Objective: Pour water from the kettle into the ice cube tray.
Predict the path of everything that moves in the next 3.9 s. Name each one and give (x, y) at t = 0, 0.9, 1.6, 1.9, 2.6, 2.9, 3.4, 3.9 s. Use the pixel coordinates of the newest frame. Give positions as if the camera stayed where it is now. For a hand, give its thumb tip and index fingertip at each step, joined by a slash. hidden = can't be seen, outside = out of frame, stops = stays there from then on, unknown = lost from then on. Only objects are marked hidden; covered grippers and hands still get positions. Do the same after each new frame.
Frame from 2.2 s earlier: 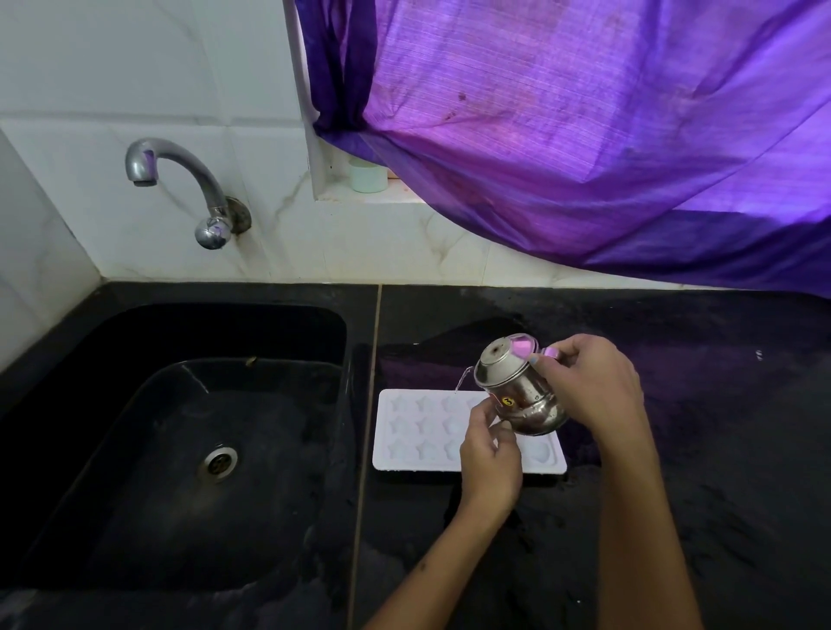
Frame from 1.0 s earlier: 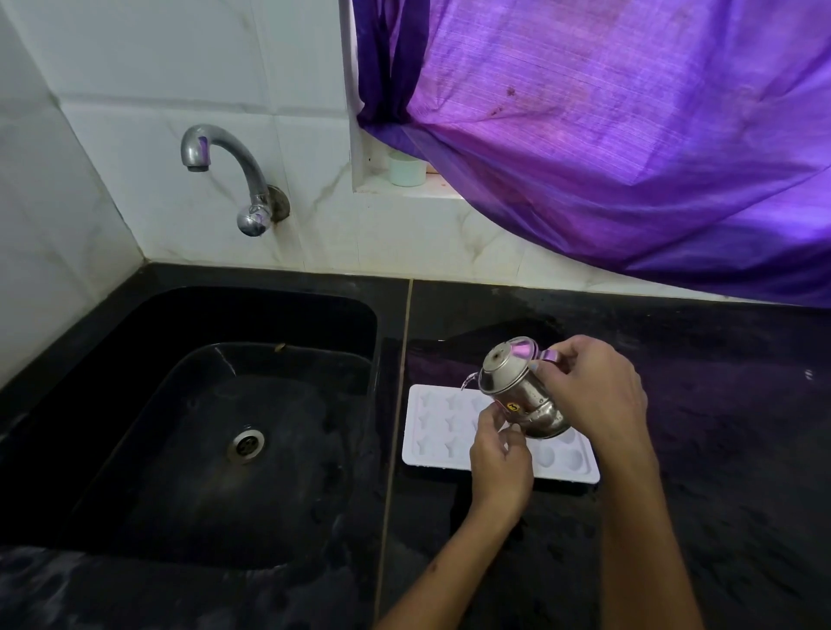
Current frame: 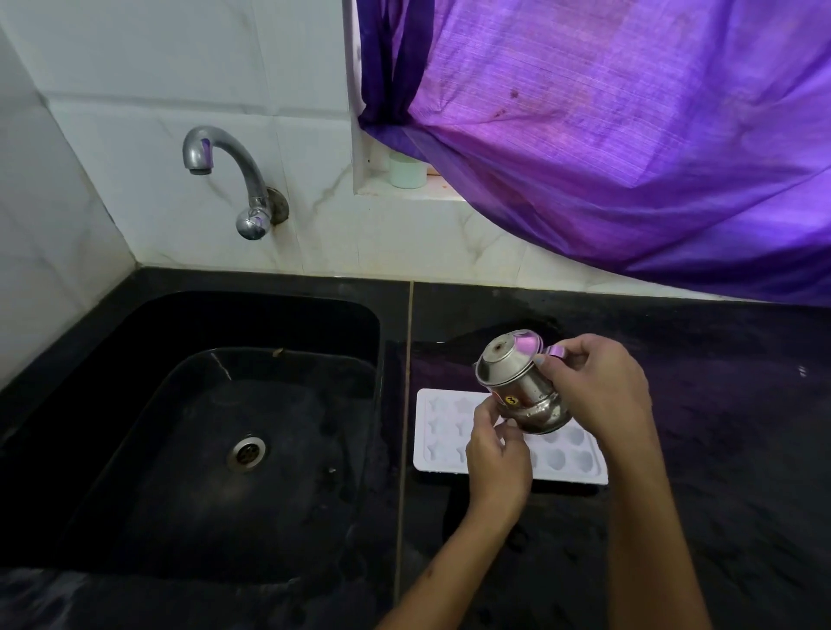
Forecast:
small steel kettle: (522, 382) (504, 385) (628, 391) (663, 411) (670, 423) (671, 421) (654, 412) (636, 412)
left hand: (505, 425)/(508, 393) (494, 430)/(495, 399) (604, 435)/(604, 397) (647, 458)/(644, 423) (657, 467)/(649, 436) (650, 460)/(644, 429) (633, 458)/(633, 425) (625, 459)/(620, 429)
right hand: (535, 351)/(545, 355) (518, 358)/(524, 357) (648, 366)/(660, 369) (680, 387)/(696, 391) (686, 398)/(700, 399) (693, 396)/(707, 397) (672, 386)/(689, 391) (652, 386)/(669, 391)

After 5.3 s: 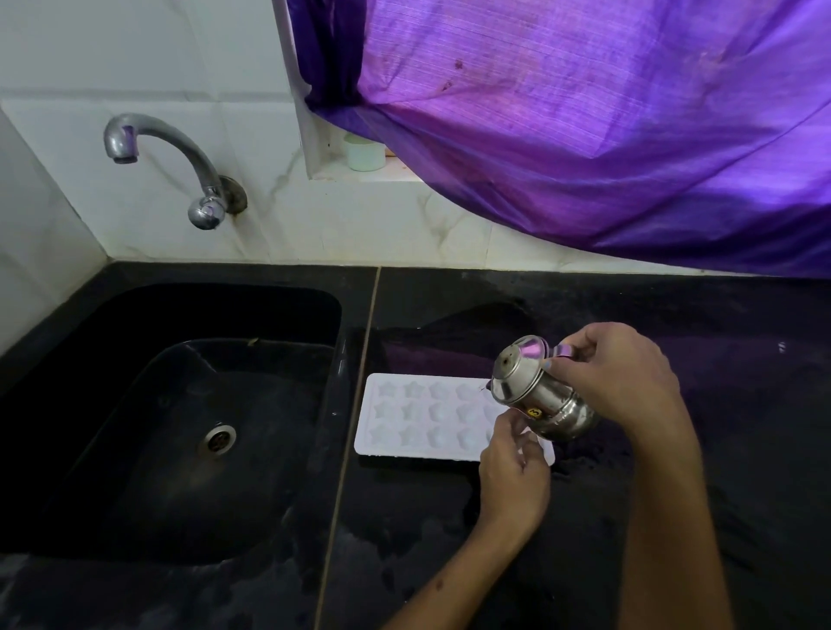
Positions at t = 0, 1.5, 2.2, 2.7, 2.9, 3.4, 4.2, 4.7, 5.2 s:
small steel kettle: (540, 387) (497, 394) (502, 397) (489, 385) (477, 384) (466, 383) (462, 376) (435, 377) (431, 377)
left hand: (524, 435)/(531, 408) (489, 439)/(497, 409) (490, 442)/(500, 412) (471, 430)/(481, 401) (465, 434)/(474, 409) (460, 429)/(469, 409) (448, 422)/(456, 395) (433, 425)/(438, 404) (432, 426)/(436, 403)
right hand: (546, 359)/(557, 363) (500, 365)/(511, 366) (504, 368)/(516, 368) (490, 357)/(502, 355) (475, 357)/(488, 353) (459, 356)/(471, 352) (461, 347)/(471, 345) (428, 349)/(437, 347) (428, 350)/(434, 349)

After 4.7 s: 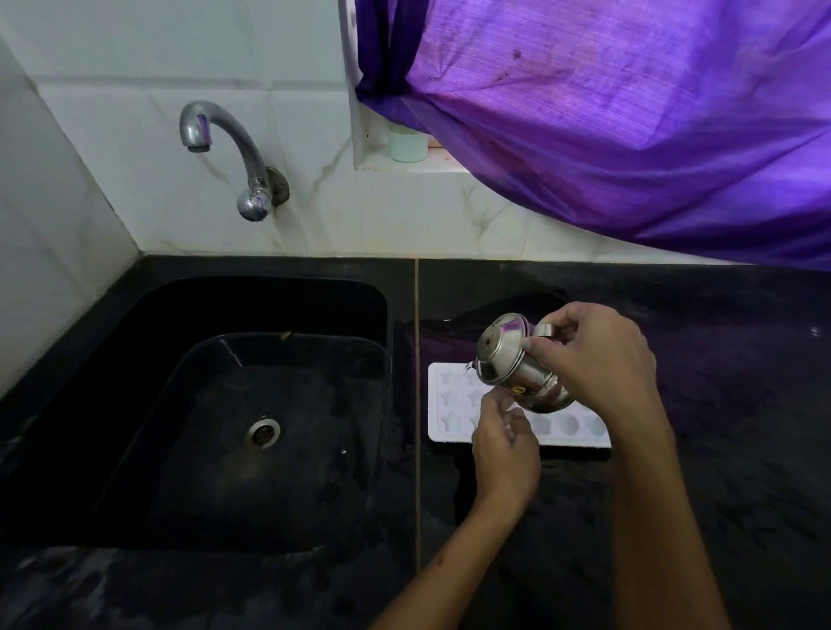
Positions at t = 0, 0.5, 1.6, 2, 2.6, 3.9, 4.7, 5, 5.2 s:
small steel kettle: (522, 362) (519, 362) (687, 400) (690, 405) (690, 401) (658, 392) (667, 389) (636, 392) (625, 394)
left hand: (515, 410)/(516, 390) (513, 411)/(513, 388) (659, 446)/(671, 423) (674, 454)/(681, 433) (675, 448)/(681, 427) (654, 447)/(651, 424) (644, 444)/(635, 412) (633, 450)/(628, 421) (623, 453)/(618, 424)
right hand: (524, 335)/(535, 332) (524, 335)/(535, 334) (702, 373)/(727, 379) (703, 384)/(724, 383) (701, 379)/(722, 378) (670, 375)/(699, 375) (687, 365)/(705, 365) (649, 375)/(671, 375) (635, 377)/(653, 376)

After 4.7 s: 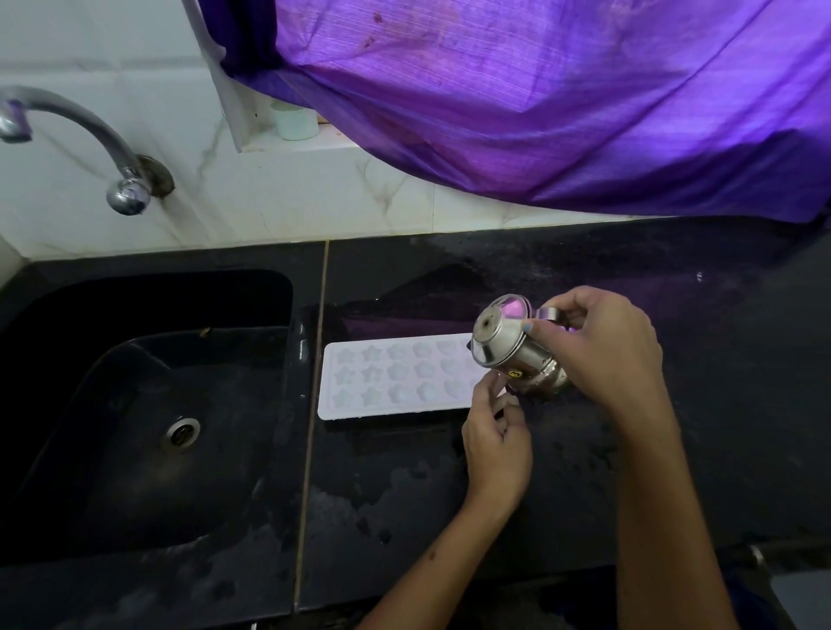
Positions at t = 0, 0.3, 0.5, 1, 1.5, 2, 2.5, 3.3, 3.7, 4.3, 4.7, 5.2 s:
small steel kettle: (518, 344) (488, 351) (478, 354) (472, 358) (474, 354) (438, 355) (433, 354) (416, 349) (406, 353) (404, 354) (399, 346) (368, 348)
left hand: (508, 399)/(504, 370) (498, 405)/(496, 379) (491, 409)/(490, 383) (493, 409)/(496, 384) (479, 403)/(479, 374) (460, 404)/(465, 388) (460, 403)/(466, 385) (437, 400)/(435, 368) (435, 403)/(437, 378) (432, 404)/(432, 375) (414, 401)/(415, 366) (402, 400)/(403, 366)
right hand: (522, 319)/(537, 317) (488, 333)/(505, 330) (476, 336)/(490, 333) (472, 343)/(487, 336) (480, 330)/(495, 325) (437, 337)/(449, 329) (434, 335)/(443, 327) (417, 326)/(430, 320) (402, 329)/(412, 322) (404, 331)/(413, 324) (403, 320)/(415, 311) (366, 325)/(379, 318)

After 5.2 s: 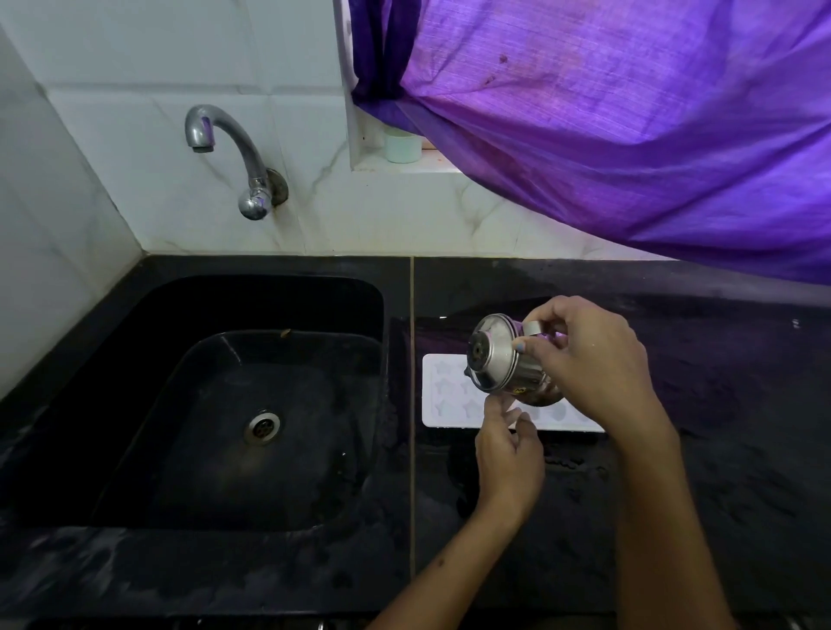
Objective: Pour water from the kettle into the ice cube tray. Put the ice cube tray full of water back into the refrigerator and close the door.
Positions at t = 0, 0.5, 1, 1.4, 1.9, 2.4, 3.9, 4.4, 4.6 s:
small steel kettle: (512, 360) (502, 359) (506, 361) (515, 348) (484, 294) (472, 271) (477, 276) stops
white ice cube tray: (512, 392) (512, 392) (512, 392) (512, 392) (512, 392) (512, 392) (509, 392) (409, 430) (297, 527)
left hand: (520, 414)/(519, 381) (516, 415)/(513, 381) (516, 414)/(514, 385) (472, 372)/(473, 350) (455, 301)/(449, 283) (447, 271)/(437, 258) (421, 395)/(422, 389) (299, 482)/(309, 467) outside/(150, 623)
right hand: (510, 337)/(524, 332) (500, 339)/(509, 331) (502, 339)/(513, 331) (531, 330)/(535, 322) (512, 288)/(509, 289) (495, 269)/(492, 267) (583, 382)/(578, 385) (486, 374)/(484, 377) (386, 413)/(388, 417)

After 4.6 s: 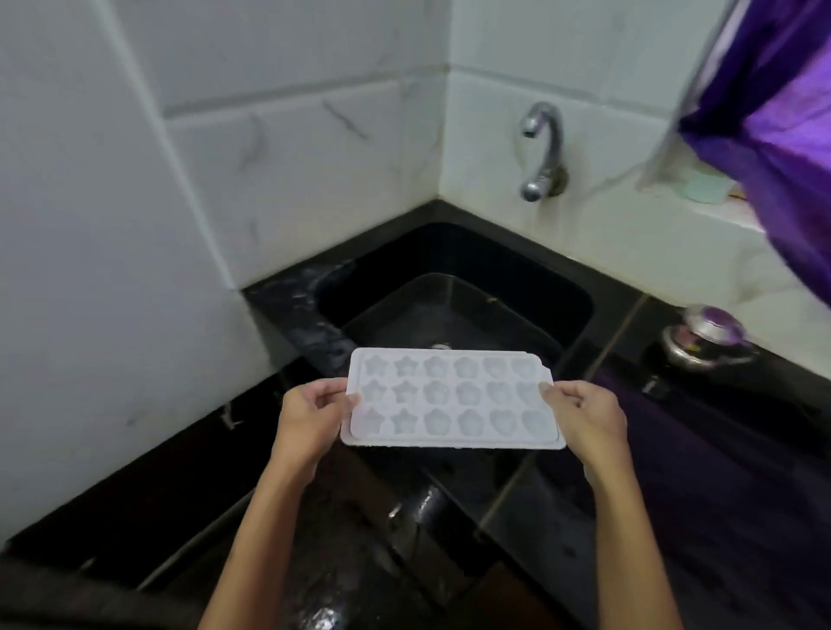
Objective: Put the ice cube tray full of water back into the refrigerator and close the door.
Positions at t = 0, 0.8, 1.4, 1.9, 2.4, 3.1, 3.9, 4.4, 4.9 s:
white ice cube tray: (452, 397) outside hidden hidden hidden hidden hidden hidden hidden
left hand: (353, 396)/(361, 385) outside unknown
right hand: (545, 382)/(544, 387) outside outside unknown

